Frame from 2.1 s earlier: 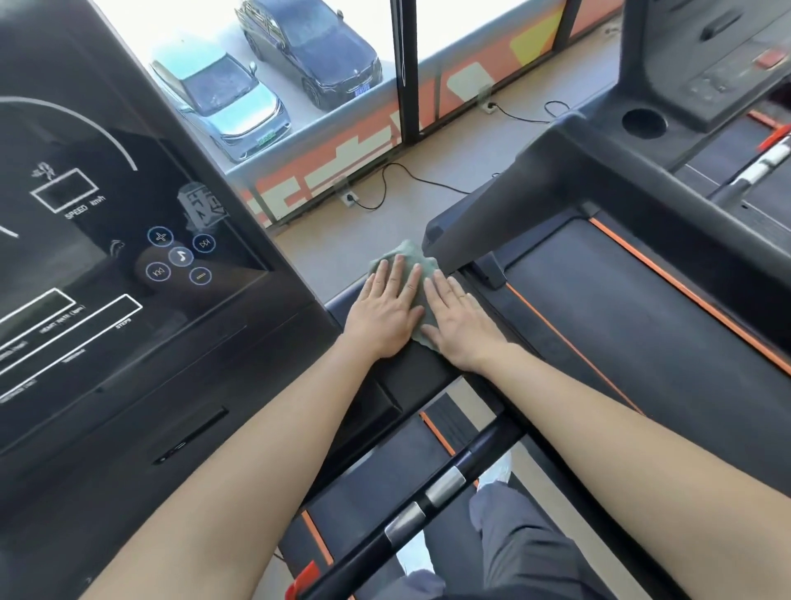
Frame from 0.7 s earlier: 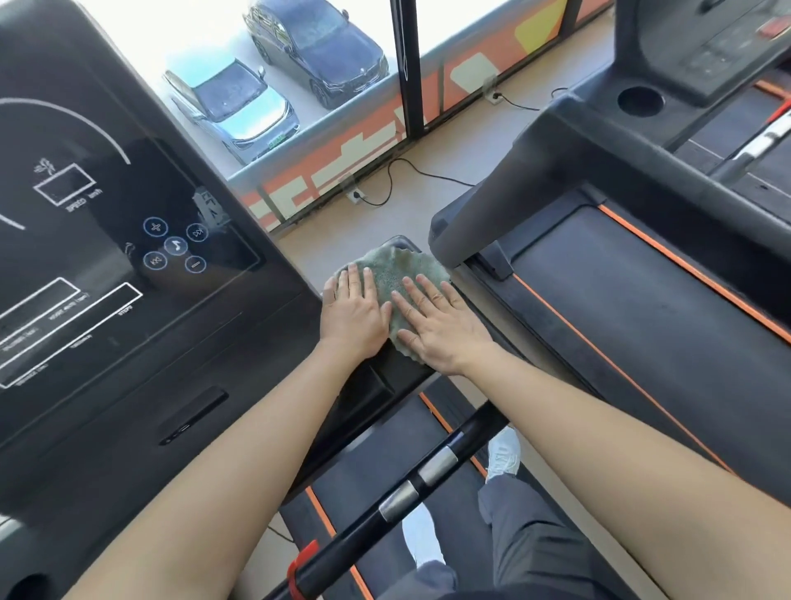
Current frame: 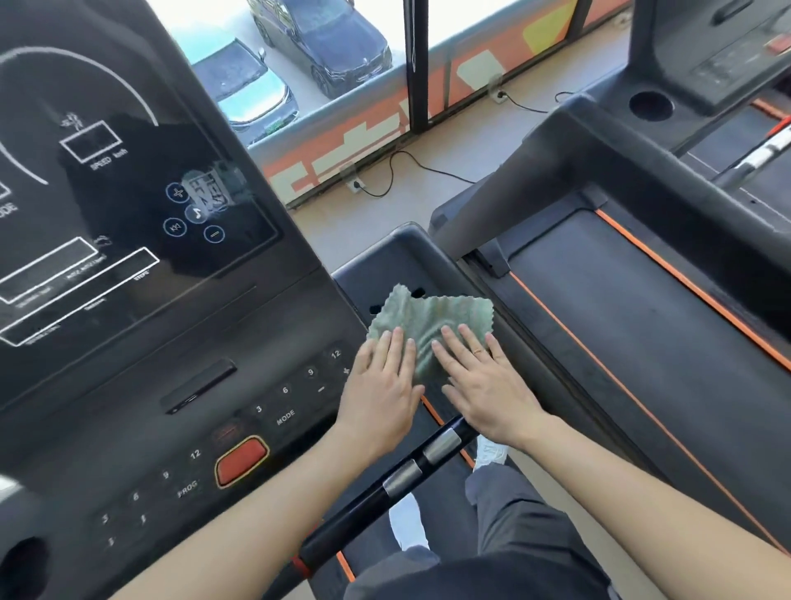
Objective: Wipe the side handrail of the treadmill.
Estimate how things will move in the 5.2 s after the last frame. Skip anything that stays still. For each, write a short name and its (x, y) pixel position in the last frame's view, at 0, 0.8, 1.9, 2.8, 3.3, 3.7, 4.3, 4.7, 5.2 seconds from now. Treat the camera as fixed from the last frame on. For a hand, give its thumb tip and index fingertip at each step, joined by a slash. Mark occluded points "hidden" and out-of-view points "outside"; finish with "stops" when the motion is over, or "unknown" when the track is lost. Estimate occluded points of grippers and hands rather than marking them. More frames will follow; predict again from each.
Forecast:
green cleaning cloth: (429, 324) (390, 302) (489, 344) (522, 373) (581, 442) (656, 524) outside outside outside
left hand: (418, 382)/(401, 344) (372, 299)/(359, 287) (475, 360)/(473, 317) (495, 378)/(529, 339) (548, 441)/(575, 401) (633, 534)/(655, 482) outside outside outside
right hand: (445, 384)/(439, 344) (384, 354)/(379, 320) (499, 398)/(500, 359) (516, 393)/(548, 358) (581, 479)/(616, 427) (652, 552)/(693, 513) outside outside outside

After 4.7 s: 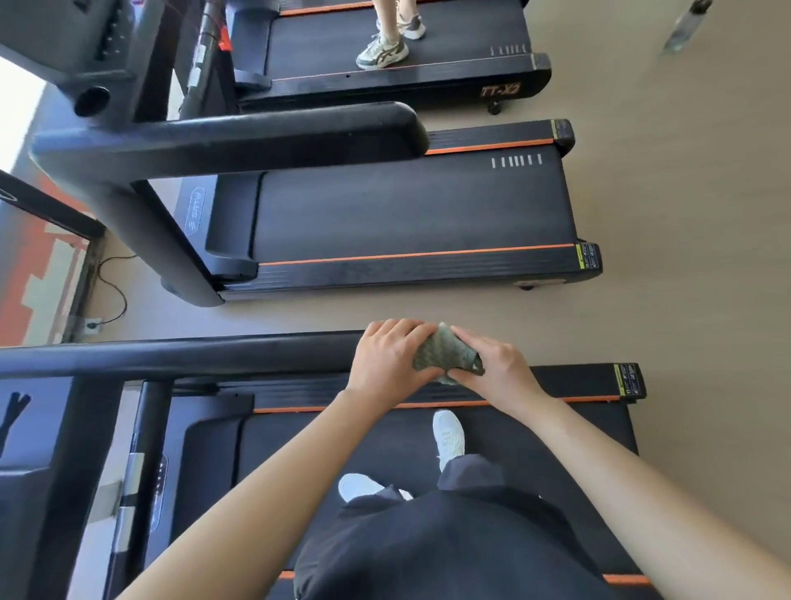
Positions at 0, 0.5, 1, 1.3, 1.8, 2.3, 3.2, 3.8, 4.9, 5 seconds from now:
green cleaning cloth: (444, 351) (454, 352) (449, 351) (413, 352) (275, 355) (187, 367) (179, 372) (291, 363) (427, 341) (436, 340)
left hand: (436, 376)/(428, 333) (447, 366)/(457, 336) (440, 371)/(446, 334) (397, 365)/(393, 334) (258, 368)/(252, 351) (204, 395)/(180, 374) (188, 387)/(192, 377) (298, 374)/(297, 363) (437, 360)/(423, 342) (435, 350)/(425, 335)
right hand: (453, 378)/(451, 329) (473, 375)/(465, 342) (450, 374)/(445, 328) (414, 360)/(407, 320) (302, 354)/(289, 329) (215, 370)/(194, 339) (210, 377)/(169, 370) (329, 367)/(290, 357) (467, 349)/(455, 335) (465, 342)/(454, 334)

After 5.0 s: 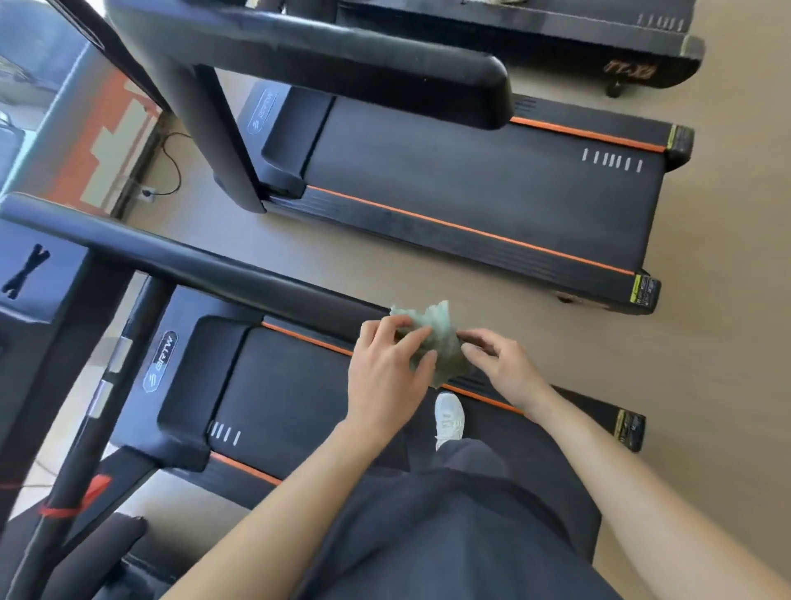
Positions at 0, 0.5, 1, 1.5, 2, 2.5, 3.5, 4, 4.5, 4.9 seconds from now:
green cleaning cloth: (433, 338) (425, 340) (415, 333) (335, 306) (245, 279) (165, 254) (269, 301) (272, 396) (327, 356) (385, 371)
left hand: (426, 349)/(422, 330) (430, 320)/(452, 312) (408, 323)/(413, 319) (322, 296)/(336, 292) (222, 270)/(245, 258) (149, 244)/(161, 233) (251, 323)/(239, 332) (255, 374)/(272, 376) (316, 351)/(316, 347) (342, 348)/(382, 353)
right hand: (462, 350)/(454, 337) (454, 335)/(455, 320) (430, 321)/(430, 321) (341, 296)/(355, 303) (244, 275)/(268, 276) (172, 255)/(185, 258) (302, 296)/(287, 287) (276, 411)/(265, 391) (306, 336)/(268, 286) (305, 334)/(268, 284)

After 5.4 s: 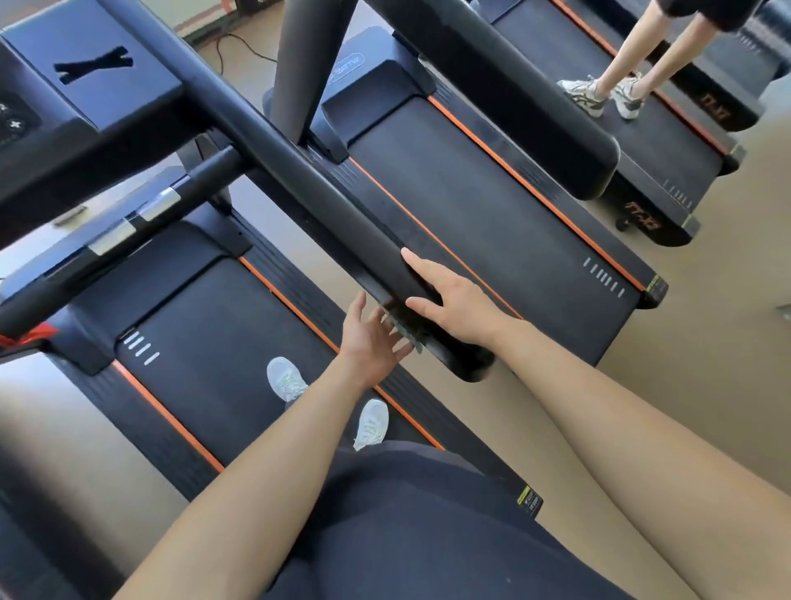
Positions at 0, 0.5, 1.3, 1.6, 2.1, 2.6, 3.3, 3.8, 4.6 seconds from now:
green cleaning cloth: (403, 330) (441, 366) (412, 334) (416, 337) (336, 264) (268, 201) (290, 227) (259, 184) (225, 140)
left hand: (366, 292)/(404, 301) (398, 322)/(437, 342) (377, 303)/(414, 320) (376, 302)/(415, 322) (301, 245)/(336, 252) (252, 191)/(268, 189) (276, 210)/(286, 213) (265, 181)/(265, 183) (236, 176)/(235, 171)
right hand: (410, 301)/(405, 249) (412, 299)/(408, 249) (404, 293)/(414, 246) (400, 291)/(415, 251) (346, 239)/(369, 219) (299, 205)/(319, 170) (297, 202)/(321, 166) stops

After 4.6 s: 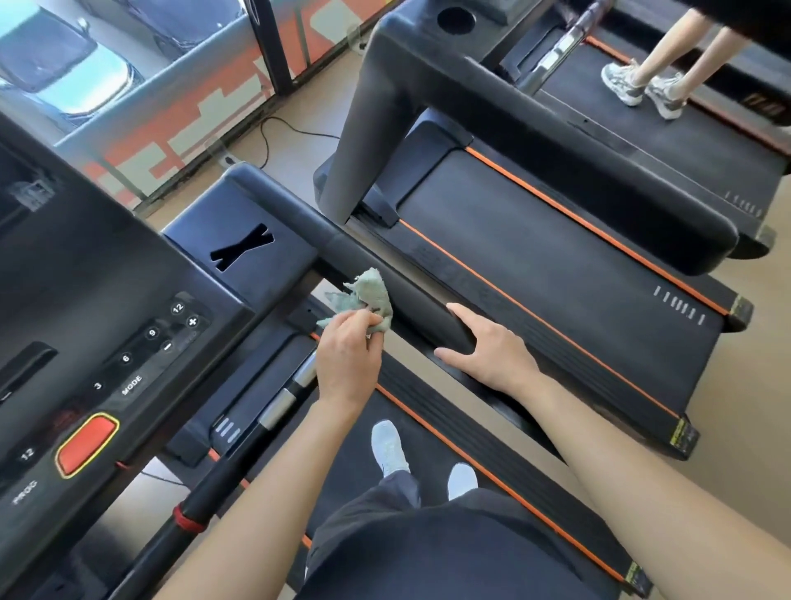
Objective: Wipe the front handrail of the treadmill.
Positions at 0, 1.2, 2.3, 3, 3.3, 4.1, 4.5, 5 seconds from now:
green cleaning cloth: (365, 301) (594, 405) (637, 460) (510, 366) (452, 321) (391, 287) (366, 243) (364, 253)
left hand: (377, 333)/(377, 329) (584, 404)/(576, 395) (623, 461)/(615, 448) (492, 361)/(484, 354) (433, 318)/(425, 314) (372, 303)/(358, 299) (338, 233)/(325, 235) (350, 240)/(322, 251)
right hand: (439, 350)/(450, 304) (603, 437)/(606, 435) (650, 485)/(646, 454) (520, 378)/(516, 355) (459, 334)/(454, 313) (408, 278)/(409, 276) (387, 234)/(400, 237) (403, 224)/(416, 230)

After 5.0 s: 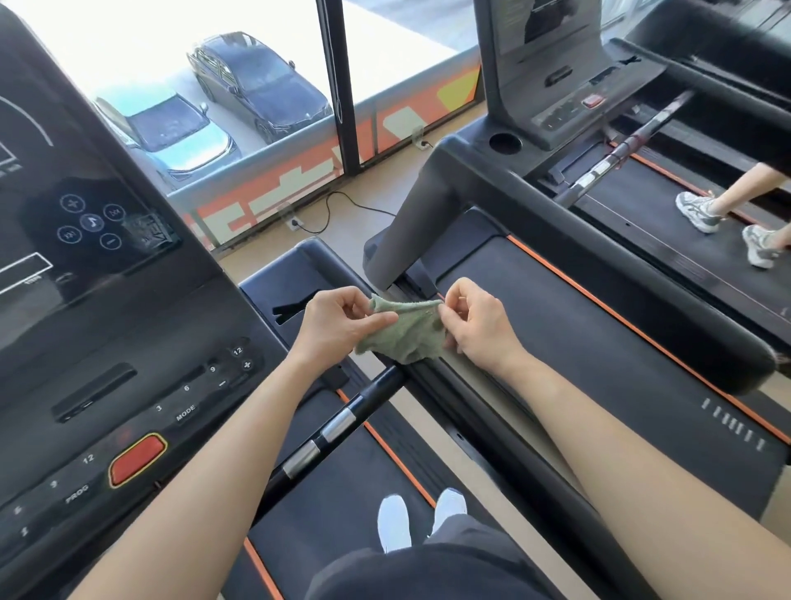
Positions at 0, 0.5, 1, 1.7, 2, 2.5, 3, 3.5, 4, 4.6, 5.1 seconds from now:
green cleaning cloth: (405, 329) (409, 355) (400, 361) (377, 386) (340, 428) (331, 433) (243, 510) (293, 470) (321, 335) (318, 319) (282, 256)
left hand: (395, 316)/(370, 322) (375, 398)/(375, 393) (396, 371)/(378, 350) (336, 435)/(333, 443) (296, 473)/(298, 479) (307, 464)/(312, 456) (216, 548)/(220, 531) (269, 499)/(268, 485) (284, 334)/(284, 316) (280, 368)/(279, 346) (279, 369)/(279, 348)
right hand: (443, 309)/(453, 316) (444, 395)/(453, 394) (422, 387)/(409, 346) (402, 406)/(384, 386) (366, 428)/(343, 405) (362, 429)/(346, 430) (271, 521)/(249, 501) (315, 458)/(304, 446) (342, 313)/(333, 298) (315, 373)/(301, 352) (259, 288)/(247, 275)

